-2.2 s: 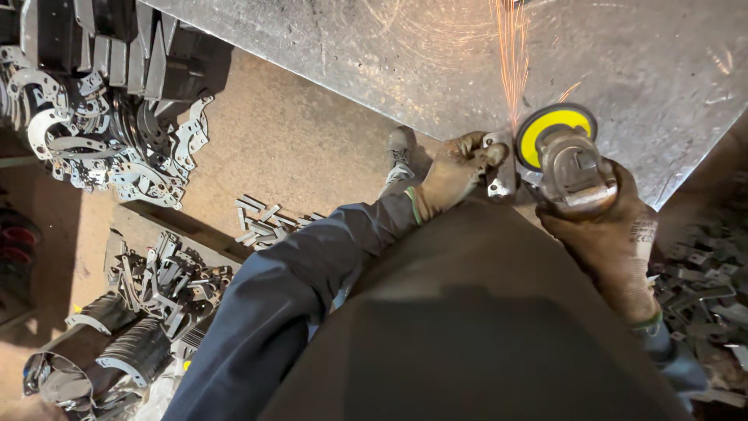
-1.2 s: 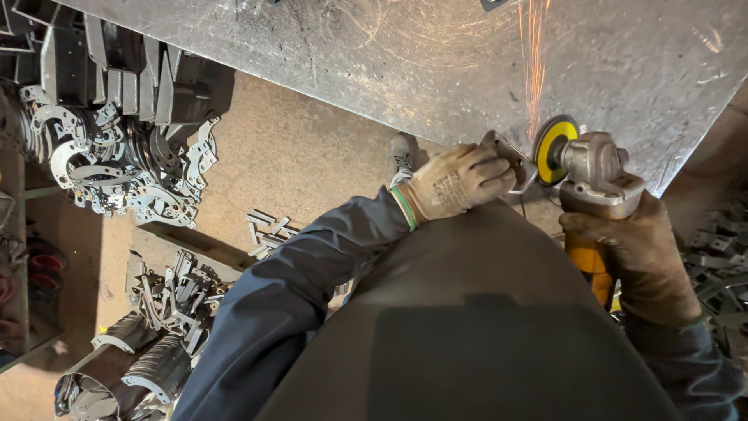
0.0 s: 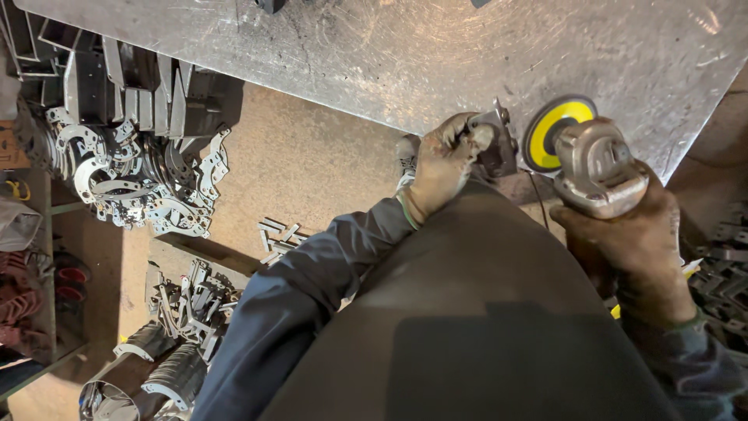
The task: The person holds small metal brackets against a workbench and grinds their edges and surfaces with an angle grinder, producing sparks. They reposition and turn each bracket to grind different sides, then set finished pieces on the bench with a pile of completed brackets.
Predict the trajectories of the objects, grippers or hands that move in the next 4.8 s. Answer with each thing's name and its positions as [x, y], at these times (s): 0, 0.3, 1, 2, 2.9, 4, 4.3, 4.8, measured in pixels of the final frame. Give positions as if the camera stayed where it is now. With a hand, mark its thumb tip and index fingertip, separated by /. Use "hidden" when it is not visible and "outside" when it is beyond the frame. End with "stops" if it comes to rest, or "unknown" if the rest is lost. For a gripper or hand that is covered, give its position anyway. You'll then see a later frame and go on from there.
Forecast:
angle grinder with yellow disc: [594, 168] [597, 173] [605, 174] [611, 175] [610, 168] [630, 160] [664, 157] [670, 150]
metal angle bracket with holes: [496, 140] [516, 147] [512, 143] [508, 143] [531, 142] [547, 178] [500, 124] [492, 98]
left hand: [481, 137]/[487, 121] [499, 160]/[514, 142] [495, 137]/[502, 115] [483, 132]/[489, 130] [515, 157]/[530, 141] [512, 205]/[533, 197] [484, 155]/[484, 146] [494, 115]/[468, 116]
right hand: [556, 210]/[593, 162] [564, 217]/[598, 168] [573, 216]/[608, 169] [573, 213]/[616, 164] [576, 212]/[607, 166] [603, 200]/[609, 170] [622, 188]/[642, 154] [622, 183]/[647, 145]

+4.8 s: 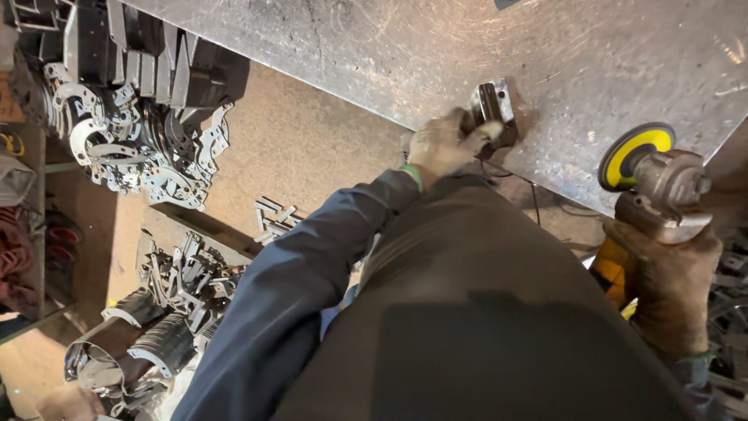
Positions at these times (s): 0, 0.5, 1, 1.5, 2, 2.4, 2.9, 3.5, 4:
angle grinder with yellow disc: [663, 196] [642, 189] [620, 178] [565, 150] [541, 146] [553, 158] [562, 170] [571, 173] [590, 190]
metal angle bracket with holes: [493, 113] [484, 116] [475, 112] [464, 93] [464, 94] [472, 105] [489, 109] [505, 109] [460, 104]
left hand: [493, 132]/[467, 128] [475, 127]/[466, 126] [460, 127]/[459, 123] [432, 115]/[434, 85] [428, 109]/[440, 75] [437, 119]/[450, 86] [455, 127]/[466, 92] [473, 126]/[477, 96] [461, 91]/[449, 90]
right hand: [610, 222]/[641, 187] [589, 217]/[624, 183] [564, 208]/[594, 180] [517, 185]/[542, 159] [495, 177]/[532, 146] [508, 190]/[544, 153] [518, 204]/[549, 159] [530, 206]/[558, 171] [544, 222]/[578, 181]

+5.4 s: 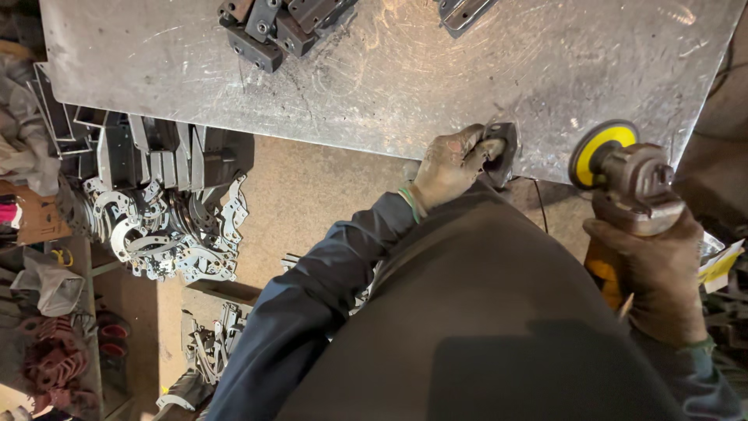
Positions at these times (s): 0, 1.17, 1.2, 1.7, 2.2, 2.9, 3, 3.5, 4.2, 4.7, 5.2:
angle grinder with yellow disc: [636, 188] [666, 181] [668, 180] [648, 160] [574, 122] [559, 96] [570, 99] [643, 141] [711, 175] [714, 180] [713, 182]
metal angle bracket with holes: [498, 153] [518, 178] [517, 176] [478, 135] [481, 123] [483, 125] [483, 123] [487, 140] [524, 127] [522, 133] [513, 140]
left hand: [490, 146]/[484, 142] [501, 179]/[513, 154] [499, 178]/[511, 155] [474, 117]/[464, 95] [451, 128]/[465, 114] [453, 133]/[465, 118] [452, 135]/[466, 118] [485, 144]/[469, 122] [516, 127]/[510, 113] [512, 132]/[512, 116] [493, 153]/[490, 137]
right hand: [589, 224]/[619, 184] [618, 216]/[651, 169] [619, 216]/[651, 168] [609, 203]/[630, 170] [561, 167]/[599, 110] [550, 142]/[586, 87] [554, 145]/[596, 88] [611, 179]/[648, 150] [659, 211]/[686, 179] [662, 213]/[694, 178] [670, 216]/[703, 185]

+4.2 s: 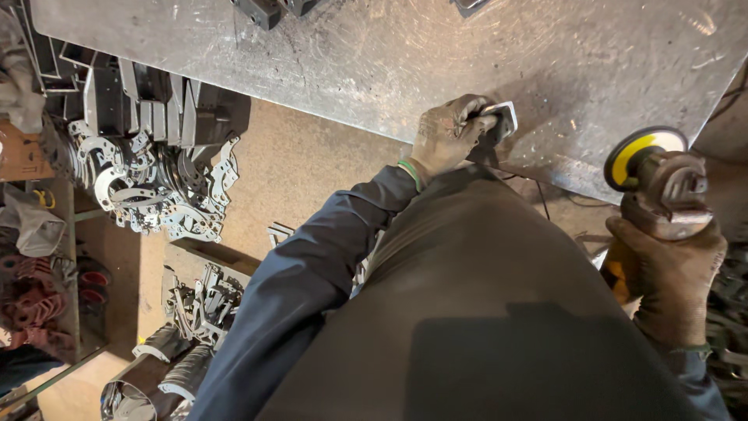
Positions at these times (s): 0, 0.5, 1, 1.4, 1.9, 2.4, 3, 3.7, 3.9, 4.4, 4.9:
angle grinder with yellow disc: [667, 193] [670, 198] [671, 200] [680, 198] [683, 199] [635, 191] [670, 199] [678, 211] [653, 211] [635, 223] [633, 219]
metal angle bracket with holes: [497, 120] [496, 127] [489, 133] [493, 141] [517, 159] [546, 193] [553, 201] [556, 199] [553, 205] [536, 211] [533, 209]
left hand: [489, 119]/[485, 103] [486, 123]/[488, 107] [467, 143]/[466, 127] [469, 141]/[477, 126] [496, 161]/[498, 147] [536, 194]/[544, 178] [530, 201]/[537, 187] [516, 204]/[535, 186] [519, 211]/[540, 190] [511, 214]/[530, 195] [499, 212]/[514, 197]
right hand: [613, 223]/[644, 194] [616, 225]/[652, 194] [624, 229]/[662, 202] [629, 231]/[654, 200] [632, 231]/[665, 187] [599, 237]/[644, 181] [629, 236]/[647, 200] [636, 251]/[659, 204] [612, 251]/[648, 204] [607, 268]/[620, 227] [599, 256]/[621, 214]

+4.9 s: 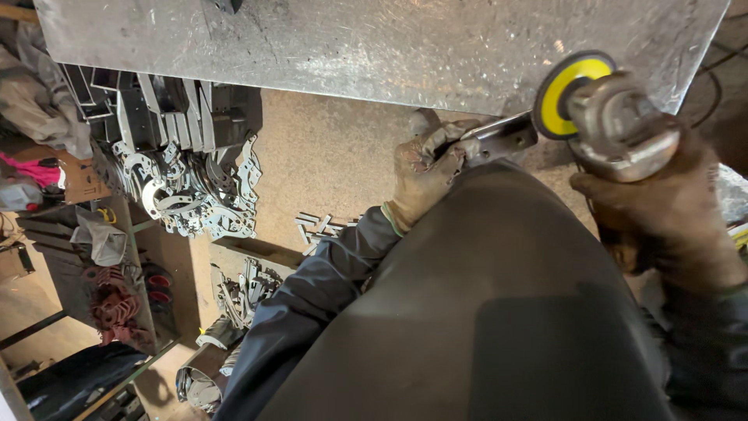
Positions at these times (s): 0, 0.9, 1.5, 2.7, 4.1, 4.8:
angle grinder with yellow disc: [616, 125] [579, 138] [674, 113] [738, 100] [744, 46] outside
metal angle bracket with holes: [499, 137] [487, 140] [511, 130] [454, 67] [465, 26] outside
left hand: [462, 148]/[474, 126] [473, 144]/[481, 124] [471, 139]/[475, 127] [451, 72]/[442, 27] outside outside
right hand: [577, 178]/[603, 123] [555, 190]/[596, 119] [626, 166]/[643, 121] [662, 169]/[717, 83] [673, 107]/[667, 94] outside

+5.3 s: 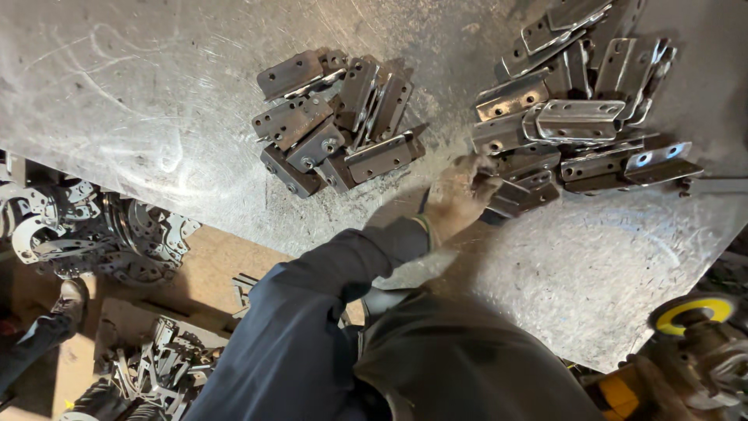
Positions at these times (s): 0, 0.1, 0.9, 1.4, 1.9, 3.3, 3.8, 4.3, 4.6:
angle grinder with yellow disc: [699, 358] [700, 353] [668, 344] [672, 336] [710, 312] [703, 409] [708, 412] outside outside
metal angle bracket with holes: [507, 194] [507, 193] [514, 157] stops
left hand: [496, 180]/[490, 167] [495, 174]/[497, 166] [537, 105]/[522, 67] [514, 233]/[525, 205] [592, 384]/[609, 354] outside/[623, 381] outside/[627, 400] [541, 367]/[540, 335] [422, 248]/[405, 223]
right hand: [631, 349]/[641, 344] [633, 346]/[643, 340] [625, 340]/[634, 333] [619, 343]/[627, 335] [639, 326]/[665, 316] outside/[666, 402] outside/[678, 404] outside/[652, 414] outside/[632, 419]

